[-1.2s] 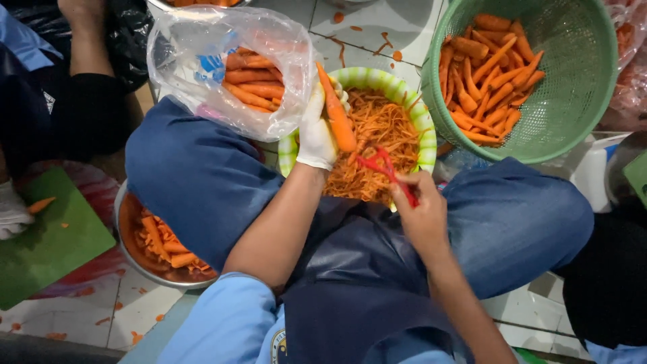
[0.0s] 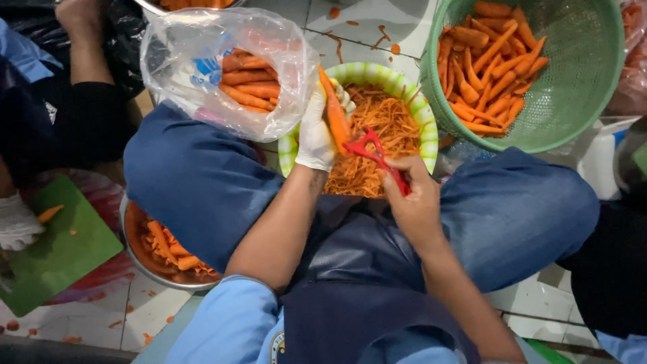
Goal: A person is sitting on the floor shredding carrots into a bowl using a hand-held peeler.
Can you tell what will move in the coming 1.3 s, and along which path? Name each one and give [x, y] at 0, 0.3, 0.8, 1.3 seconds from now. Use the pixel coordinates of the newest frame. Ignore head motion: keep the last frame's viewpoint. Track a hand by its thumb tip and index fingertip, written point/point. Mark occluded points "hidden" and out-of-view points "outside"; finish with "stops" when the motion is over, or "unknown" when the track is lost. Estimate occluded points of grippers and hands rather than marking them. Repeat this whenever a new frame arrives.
red Y-shaped peeler: [378, 157] [361, 135] [375, 141] [386, 181]
right hand: [385, 179]/[389, 166] [362, 152]/[367, 141] [383, 163]/[388, 151] [392, 199]/[396, 188]

